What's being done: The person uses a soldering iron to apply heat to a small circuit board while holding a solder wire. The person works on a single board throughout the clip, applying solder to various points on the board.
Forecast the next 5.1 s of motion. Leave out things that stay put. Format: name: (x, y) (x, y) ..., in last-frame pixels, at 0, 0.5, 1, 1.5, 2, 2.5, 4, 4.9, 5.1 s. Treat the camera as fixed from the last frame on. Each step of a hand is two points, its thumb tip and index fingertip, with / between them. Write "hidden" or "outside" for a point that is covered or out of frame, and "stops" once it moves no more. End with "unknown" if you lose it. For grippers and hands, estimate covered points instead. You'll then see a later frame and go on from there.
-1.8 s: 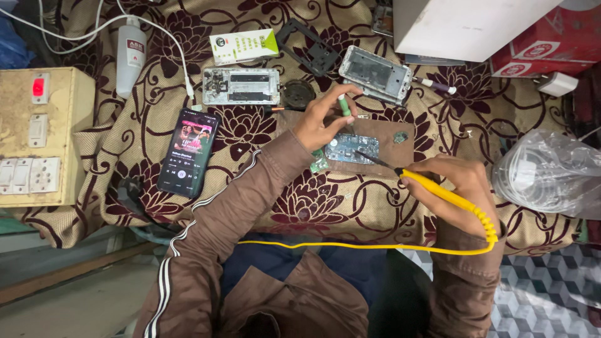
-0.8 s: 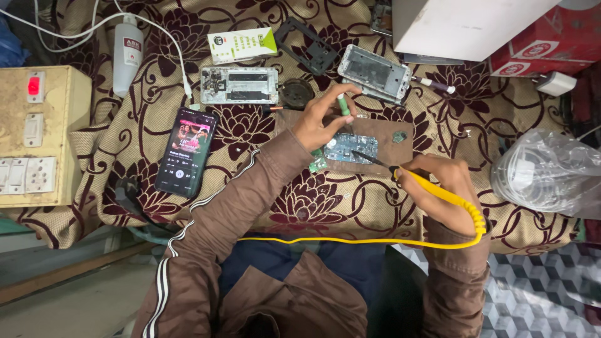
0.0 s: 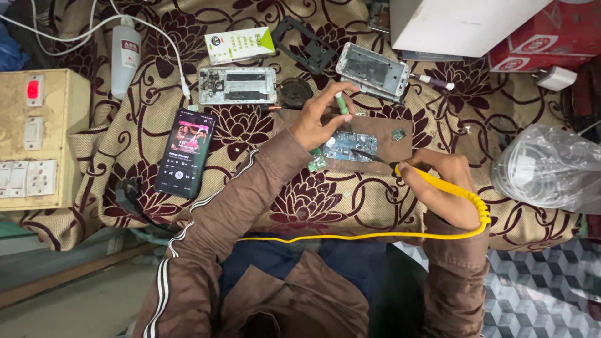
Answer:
right hand: (413, 187)/(401, 170) (408, 182)/(397, 169) (406, 161)/(412, 175) (400, 178)/(400, 172) (408, 183)/(400, 167) (400, 173)/(405, 170) (399, 164)/(402, 172) (397, 179)/(398, 169) (398, 175)/(400, 166)

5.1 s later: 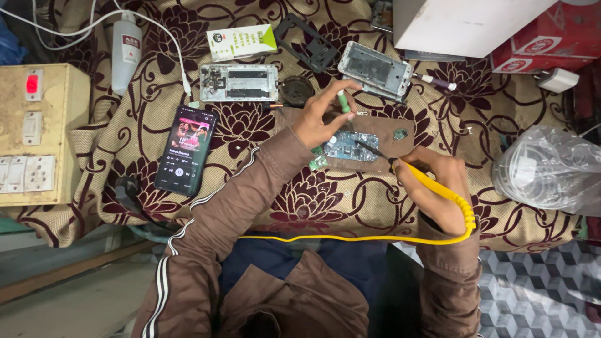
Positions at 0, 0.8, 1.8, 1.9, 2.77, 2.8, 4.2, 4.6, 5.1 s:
right hand: (399, 174)/(401, 166) (398, 163)/(404, 173) (399, 172)/(398, 168) (401, 185)/(400, 173) (404, 175)/(402, 160) (408, 182)/(403, 158) (405, 161)/(412, 172) (400, 178)/(398, 168) (403, 170)/(404, 165)

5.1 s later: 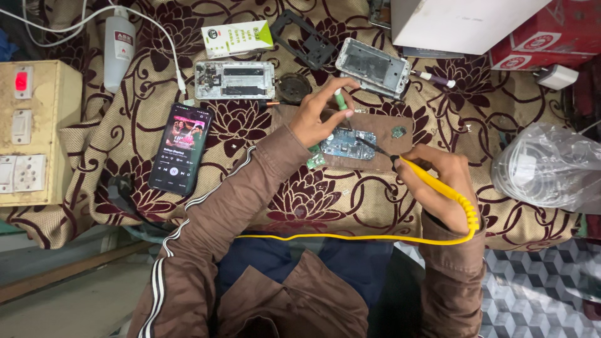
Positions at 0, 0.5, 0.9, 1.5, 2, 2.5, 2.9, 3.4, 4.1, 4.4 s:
right hand: (402, 168)/(403, 163) (401, 175)/(397, 160) (404, 164)/(406, 164) (407, 189)/(405, 162) (404, 175)/(396, 162) (401, 164)/(404, 168) (400, 163)/(400, 164) (397, 165)/(400, 169) (404, 180)/(395, 162) (399, 167)/(402, 168)

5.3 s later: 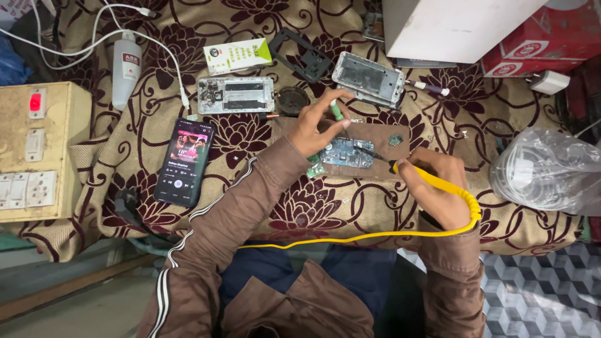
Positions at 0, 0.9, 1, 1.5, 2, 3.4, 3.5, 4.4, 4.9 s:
yellow soldering iron: (416, 172) (415, 173) (414, 174) (417, 172) (422, 171) (429, 165) (430, 165) (430, 169) (429, 170)
right hand: (401, 173)/(399, 167) (398, 170)/(402, 174) (399, 172)/(403, 174) (405, 179)/(400, 163) (406, 164)/(407, 173) (414, 166)/(419, 157) (414, 164)/(419, 157) (416, 167)/(418, 166) (417, 171)/(416, 170)

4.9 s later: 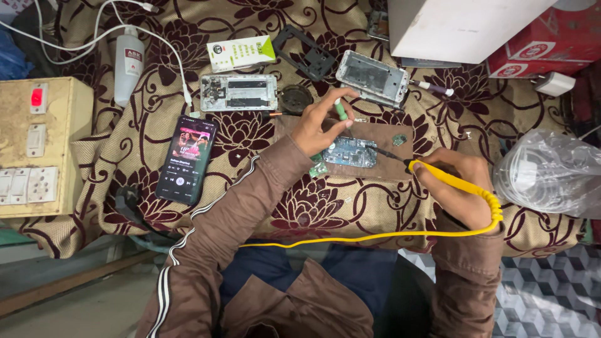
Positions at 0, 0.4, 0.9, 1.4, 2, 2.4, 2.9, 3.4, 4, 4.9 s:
right hand: (419, 171)/(419, 171) (420, 167)/(421, 172) (419, 167)/(420, 174) (418, 169)/(420, 175) (418, 168)/(421, 173) (417, 183)/(416, 176) (417, 169)/(421, 176) (417, 169)/(421, 175) (415, 170)/(420, 176) (420, 181)/(423, 174)

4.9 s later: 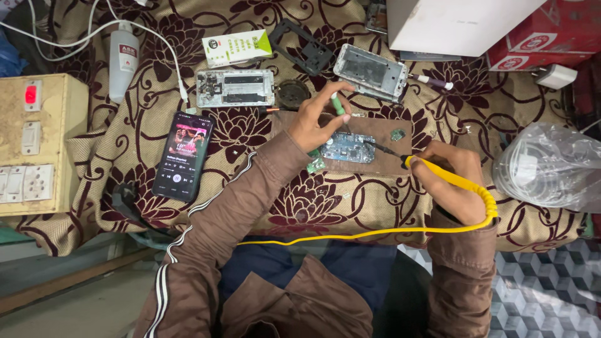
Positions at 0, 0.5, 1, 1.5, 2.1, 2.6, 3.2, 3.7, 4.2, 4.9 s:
right hand: (419, 176)/(422, 169) (418, 165)/(423, 169) (417, 160)/(420, 169) (422, 162)/(421, 166) (415, 164)/(417, 171) (411, 164)/(415, 169) (414, 167)/(417, 174) (413, 167)/(416, 172) (415, 166)/(418, 173) (412, 161)/(414, 169)

